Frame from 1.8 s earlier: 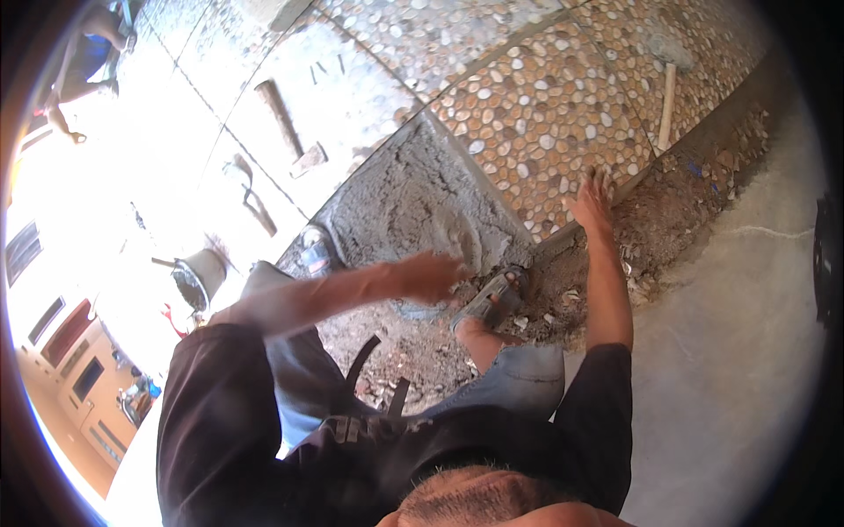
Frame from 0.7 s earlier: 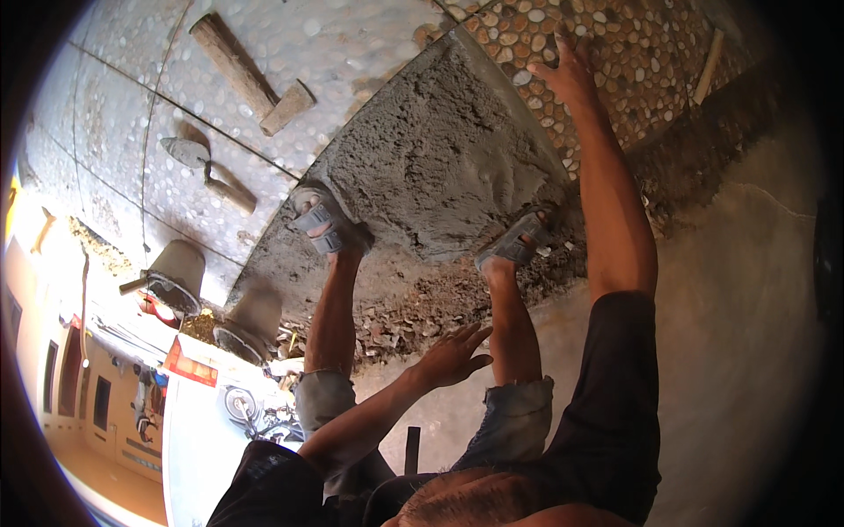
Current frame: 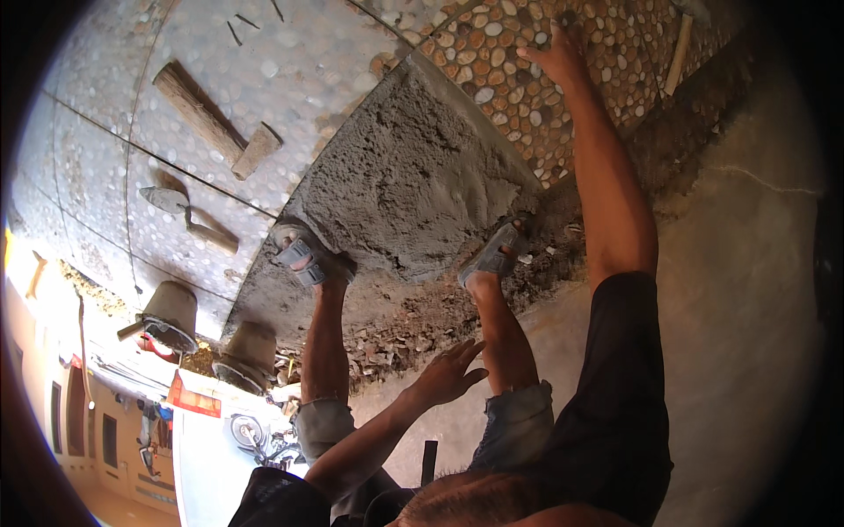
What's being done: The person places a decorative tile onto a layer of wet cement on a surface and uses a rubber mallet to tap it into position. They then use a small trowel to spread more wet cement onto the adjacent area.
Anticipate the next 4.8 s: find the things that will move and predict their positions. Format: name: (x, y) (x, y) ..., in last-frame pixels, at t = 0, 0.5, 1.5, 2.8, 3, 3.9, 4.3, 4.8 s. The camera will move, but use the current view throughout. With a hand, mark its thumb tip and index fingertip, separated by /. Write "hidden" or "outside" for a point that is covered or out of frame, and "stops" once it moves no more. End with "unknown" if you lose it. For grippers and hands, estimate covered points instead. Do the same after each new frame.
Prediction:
small trowel with wooden handle: (189, 217) (189, 217) (189, 217) (189, 217) (189, 217) (259, 265) (535, 273) (684, 162)
left hand: (485, 373)/(480, 342) (469, 362)/(463, 335) (364, 340)/(358, 326) (469, 330)/(466, 306) (450, 321)/(447, 301) (305, 277)/(297, 259) (433, 380)/(424, 343) (373, 410)/(359, 391)
right hand: (519, 47)/(556, 17) (512, 63)/(537, 42) (464, 228)/(475, 205) (478, 80)/(488, 52) (379, 175)/(398, 152) (341, 305)/(352, 280) (502, 295)/(515, 284) (661, 165)/(676, 156)

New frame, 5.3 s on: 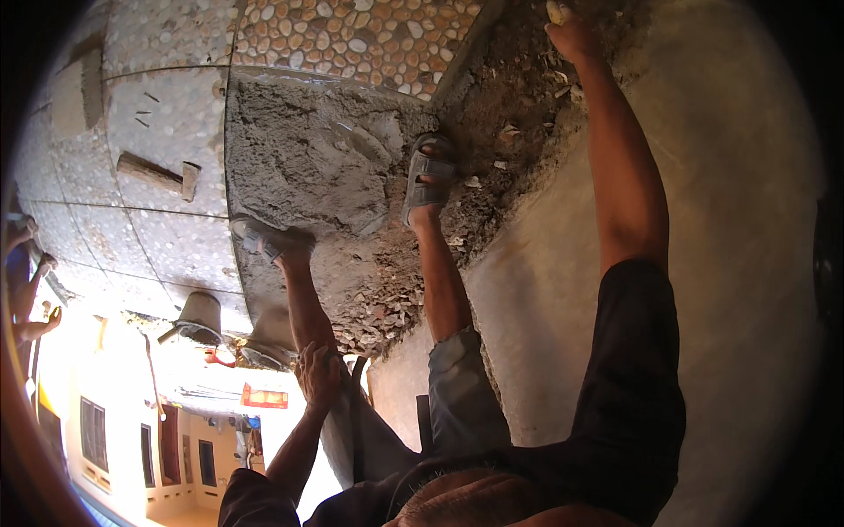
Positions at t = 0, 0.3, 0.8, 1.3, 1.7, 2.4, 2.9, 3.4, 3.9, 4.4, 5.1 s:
small trowel with wooden handle: (555, 11) (510, 46) (452, 135) (352, 169) (411, 157) (378, 144) (325, 129) (354, 171) (389, 146) (338, 123) (340, 154)
left hand: (335, 361)/(323, 348) (332, 360)/(321, 347) (324, 359)/(316, 348) (331, 364)/(316, 346) (324, 358)/(317, 347) (325, 358)/(317, 347) (318, 360)/(309, 350) stops
right hand: (547, 27)/(562, 16) (516, 85)/(527, 59) (469, 169)/(476, 138) (384, 198)/(400, 169) (421, 171)/(438, 157) (397, 142)/(399, 151) (339, 136)/(349, 140) (382, 183)/(405, 170) (412, 143)/(417, 148) (352, 126)/(367, 129) (372, 175)/(399, 159)

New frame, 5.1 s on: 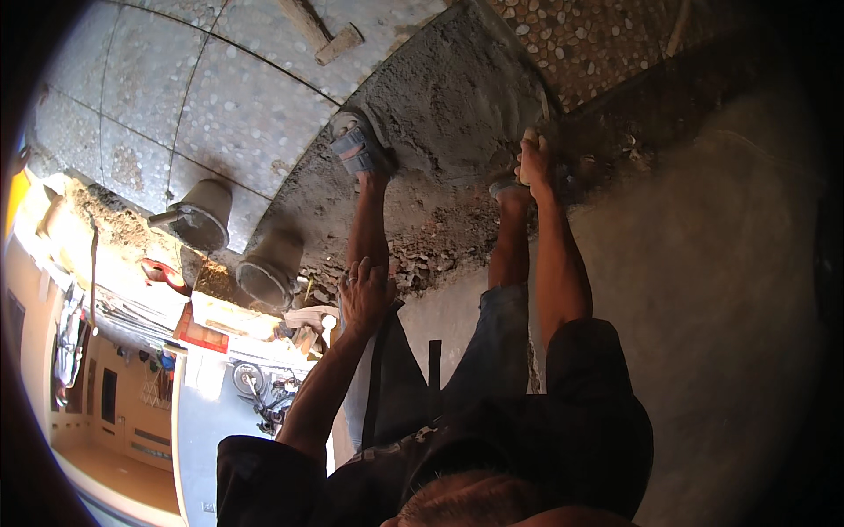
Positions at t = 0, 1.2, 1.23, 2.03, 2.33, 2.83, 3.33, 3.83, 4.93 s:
small trowel with wooden handle: (541, 119) (547, 113) (550, 110) (542, 106) (549, 104) (567, 145) (537, 94) (506, 35) (530, 54)
right hand: (522, 144)/(534, 143) (524, 131)/(532, 128) (525, 128)/(530, 126) (526, 123)/(542, 111) (538, 126)/(551, 116) (554, 163)/(566, 156) (520, 118)/(524, 122) (486, 50)/(489, 60) (519, 81)/(534, 67)

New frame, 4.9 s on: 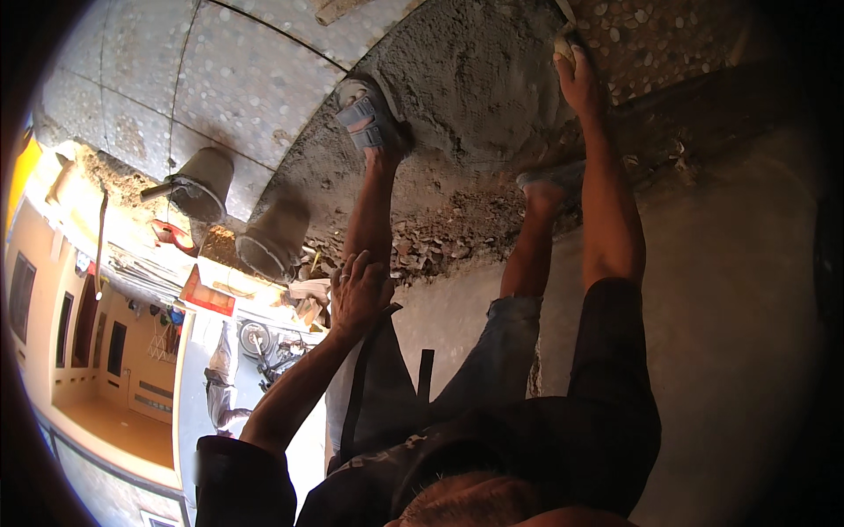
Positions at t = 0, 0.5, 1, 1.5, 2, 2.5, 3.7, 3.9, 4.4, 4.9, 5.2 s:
small trowel with wooden handle: (568, 26) (562, 36) (552, 34) (542, 32) (539, 34) (515, 45) (458, 78) (550, 35) (539, 36) (552, 69) (577, 45)
right hand: (553, 56)/(572, 42) (554, 56)/(567, 38) (552, 47)/(559, 38) (542, 40)/(546, 32) (544, 50)/(550, 40) (528, 91)/(529, 67) (460, 127)/(464, 92) (530, 75)/(542, 49) (521, 62)/(539, 45) (552, 100)/(561, 82) (561, 78)/(574, 65)

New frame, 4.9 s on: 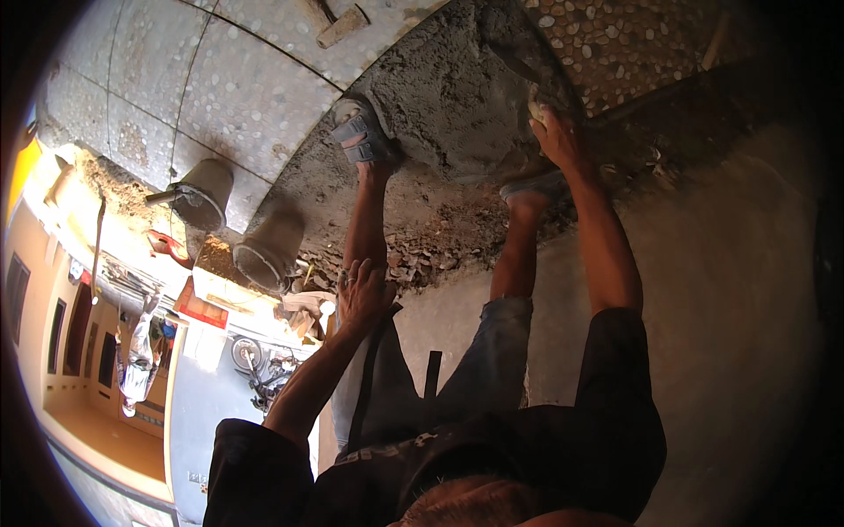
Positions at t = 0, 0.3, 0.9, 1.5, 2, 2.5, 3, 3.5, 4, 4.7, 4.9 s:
small trowel with wooden handle: (534, 87) (559, 63) (522, 68) (512, 111) (536, 130) (649, 138) (659, 116) (641, 128) (628, 123) (643, 150) (682, 127)
right hand: (534, 116)/(543, 99) (543, 95)/(555, 83) (522, 92)/(529, 74) (514, 135)/(523, 115) (534, 156)/(548, 140) (668, 117)/(673, 118) (682, 96)/(681, 96) (654, 112)/(659, 111) (635, 121)/(626, 118) (626, 162)/(636, 160) (676, 131)/(687, 128)

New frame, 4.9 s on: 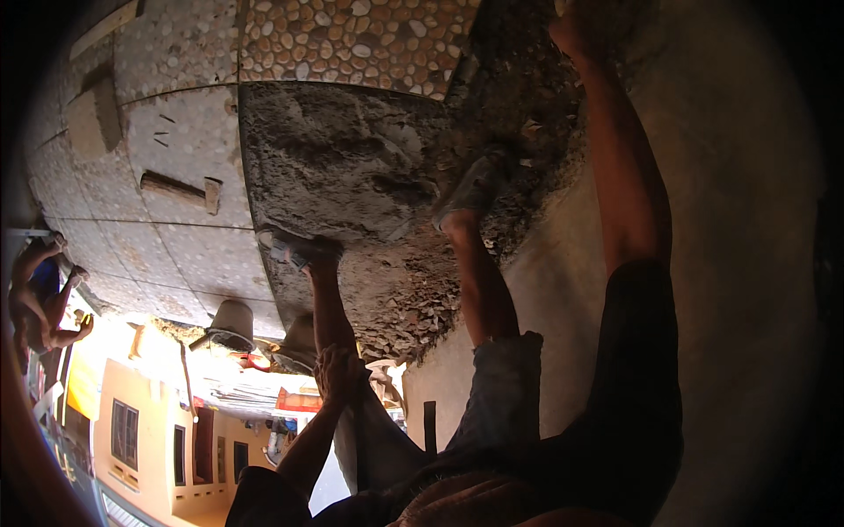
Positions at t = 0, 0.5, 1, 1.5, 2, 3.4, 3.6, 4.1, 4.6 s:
small trowel with wooden handle: (559, 7) (529, 27) (483, 131) (541, 39) (539, 90) (488, 158) (516, 88) (511, 135) (501, 131)
right hand: (555, 19)/(567, 2) (540, 57)/(535, 31) (496, 168)/(496, 137) (540, 53)/(543, 22) (541, 119)/(550, 93) (483, 192)/(493, 176) (503, 127)/(516, 111) (495, 169)/(508, 151) (478, 167)/(493, 152)

